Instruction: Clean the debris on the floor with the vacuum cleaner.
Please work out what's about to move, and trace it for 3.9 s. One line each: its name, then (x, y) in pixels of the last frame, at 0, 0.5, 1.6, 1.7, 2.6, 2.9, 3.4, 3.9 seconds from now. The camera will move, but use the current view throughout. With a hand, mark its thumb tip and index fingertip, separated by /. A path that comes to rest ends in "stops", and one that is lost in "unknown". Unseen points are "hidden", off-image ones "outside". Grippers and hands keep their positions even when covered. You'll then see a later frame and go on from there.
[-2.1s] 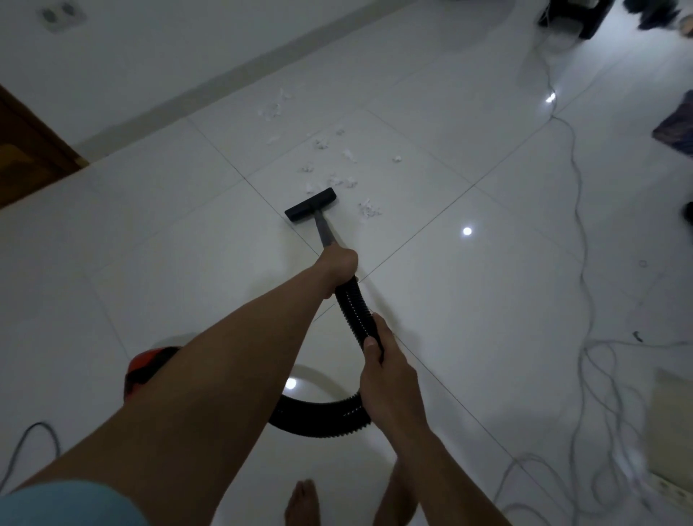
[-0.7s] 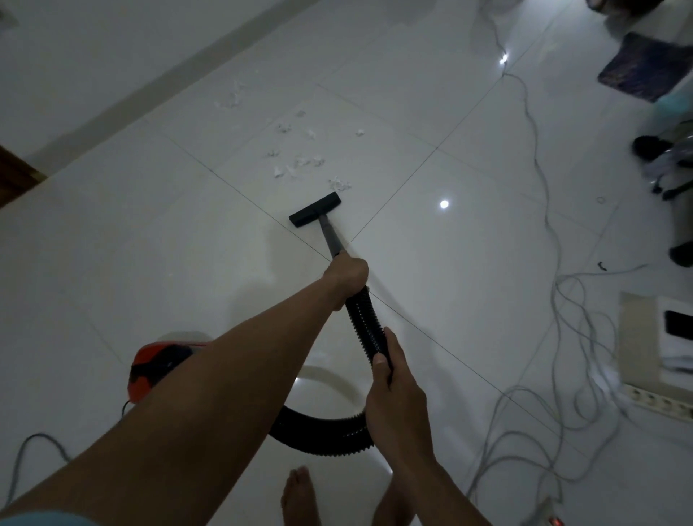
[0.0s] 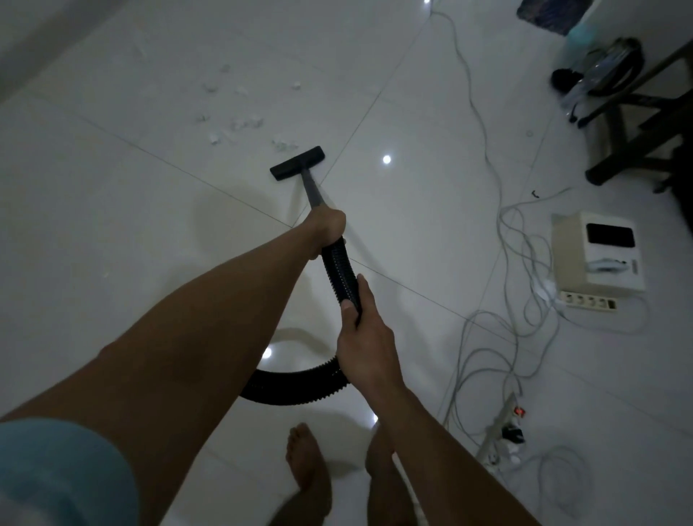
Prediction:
black vacuum cleaner hose with wand and floor nozzle: (335, 254) (361, 228) (334, 178) (327, 168) (319, 137) (322, 127) (320, 127) (287, 102)
left hand: (339, 224)/(336, 222) (361, 203)/(349, 190) (334, 159)/(311, 149) (330, 153)/(309, 144) (306, 119)/(281, 115) (307, 110)/(280, 107) (307, 110)/(283, 105) (276, 88)/(251, 85)
right hand: (348, 299)/(362, 270) (377, 262)/(386, 232) (362, 193)/(359, 172) (356, 183)/(353, 161) (349, 137)/(341, 123) (350, 128)/(343, 116) (348, 129)/(339, 115) (312, 100)/(305, 88)

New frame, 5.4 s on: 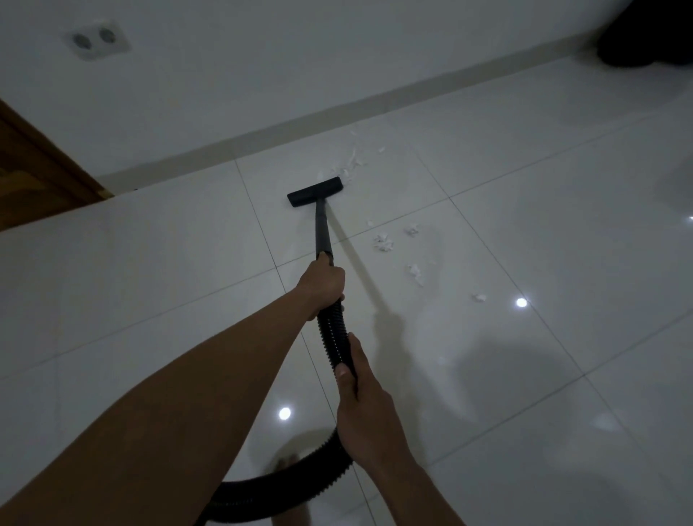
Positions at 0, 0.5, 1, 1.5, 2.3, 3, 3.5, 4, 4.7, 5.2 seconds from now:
black vacuum cleaner hose with wand and floor nozzle: (330, 313) (297, 255) (293, 209) (288, 172) (307, 156) (340, 172) (344, 167) (348, 161) (386, 175) (400, 189)
left hand: (339, 278)/(326, 253) (308, 226)/(302, 210) (302, 188)/(296, 176) (298, 154)/(297, 151) (316, 139)/(319, 139) (348, 152)/(347, 150) (351, 147)/(350, 147) (355, 142)/(354, 141) (390, 155)/(384, 155) (402, 167)/(398, 169)
right hand: (341, 362)/(350, 326) (302, 288)/(311, 258) (298, 237)/(308, 212) (285, 194)/(298, 173) (306, 177)/(318, 157) (346, 197)/(355, 175) (352, 191)/(362, 171) (355, 184)/(365, 165) (402, 202)/(409, 180) (419, 217)/(424, 195)

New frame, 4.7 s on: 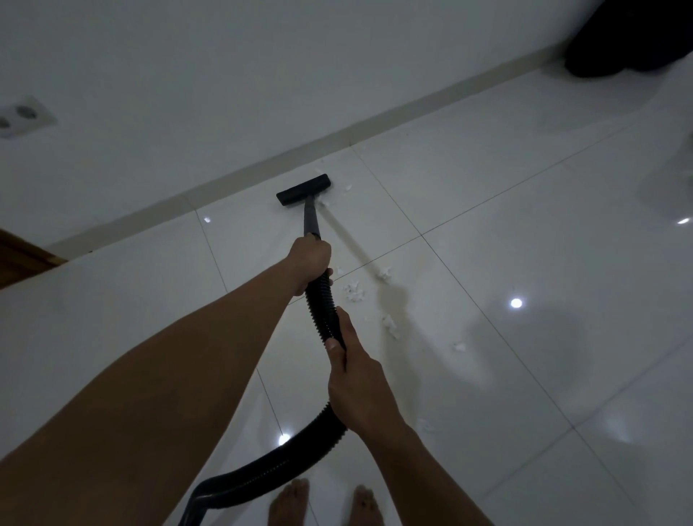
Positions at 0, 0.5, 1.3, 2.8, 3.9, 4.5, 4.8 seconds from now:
black vacuum cleaner hose with wand and floor nozzle: (317, 287) (334, 302) (353, 354) outside outside outside outside
left hand: (325, 255)/(322, 247) (340, 268)/(338, 263) (358, 312)/(356, 301) (437, 484)/(419, 452) outside outside outside
right hand: (329, 338)/(338, 302) (350, 354)/(358, 319) (374, 423)/(380, 379) outside outside outside outside

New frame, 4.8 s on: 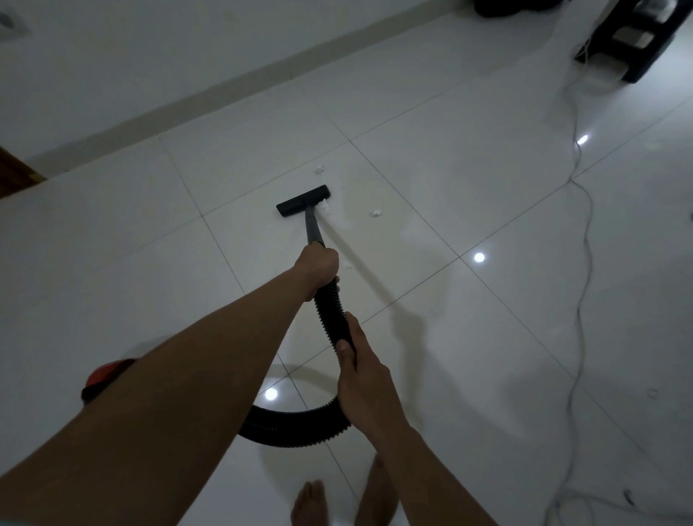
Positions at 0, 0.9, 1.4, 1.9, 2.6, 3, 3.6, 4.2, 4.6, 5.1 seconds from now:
black vacuum cleaner hose with wand and floor nozzle: (326, 293) (345, 336) (358, 367) (340, 425) (329, 524) outside outside outside (420, 497) (425, 383)
left hand: (330, 263)/(330, 260) (349, 299)/(345, 290) (364, 326)/(356, 314) (353, 374)/(349, 357) (348, 456)/(343, 426) (349, 502)/(343, 462) outside (383, 525)/(376, 469) (429, 440)/(418, 407) (428, 340)/(409, 312)
right hand: (340, 339)/(344, 306) (365, 397)/(368, 358) (378, 439)/(382, 395) (347, 520)/(359, 467) outside outside outside outside outside (449, 446)/(453, 408)

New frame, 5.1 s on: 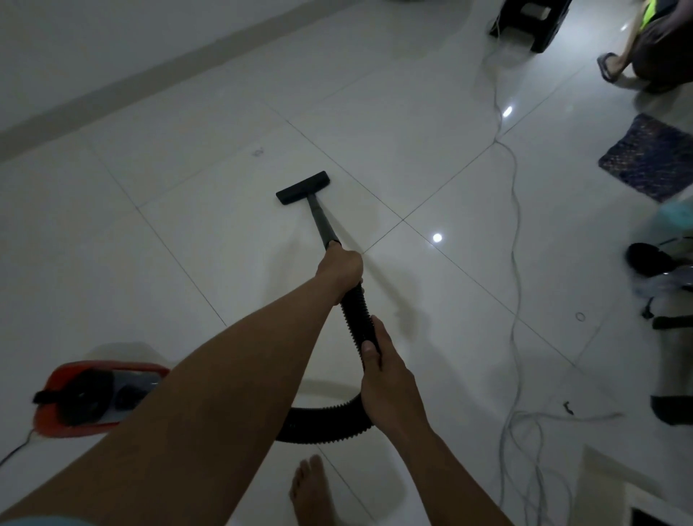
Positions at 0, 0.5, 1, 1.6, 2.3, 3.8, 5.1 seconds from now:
black vacuum cleaner hose with wand and floor nozzle: (352, 297) (336, 223) (310, 179) (265, 118) (233, 70) (185, 23) (220, 28)
left hand: (354, 262)/(338, 244) (333, 198)/(331, 192) (308, 159)/(297, 155) (266, 103)/(258, 101) (233, 58)/(224, 59) (190, 15)/(191, 19) (225, 18)/(223, 21)
right hand: (371, 337)/(375, 309) (356, 246)/(357, 226) (330, 190)/(329, 177) (279, 119)/(280, 109) (242, 67)/(243, 62) (182, 26)/(189, 19) (219, 26)/(223, 19)

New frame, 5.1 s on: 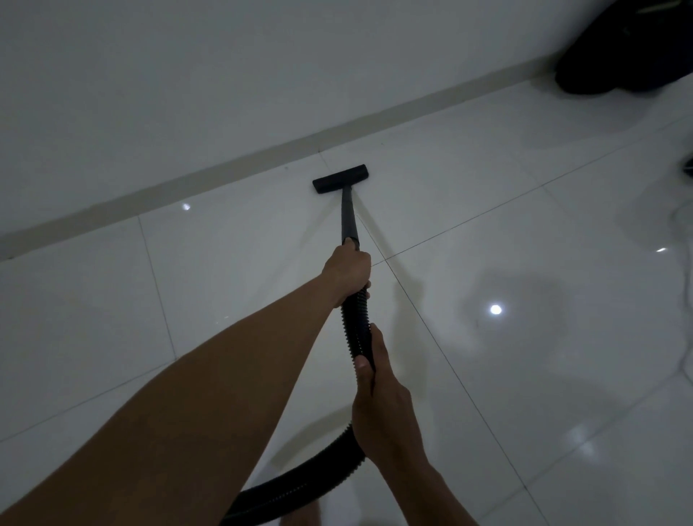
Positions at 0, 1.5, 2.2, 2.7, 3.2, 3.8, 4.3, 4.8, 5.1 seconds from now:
black vacuum cleaner hose with wand and floor nozzle: (354, 303) outside outside outside outside outside hidden hidden hidden
left hand: (363, 263)/(355, 243) (367, 466)/(365, 442) outside outside outside outside outside outside unknown
right hand: (359, 356)/(368, 320) outside outside outside outside unknown

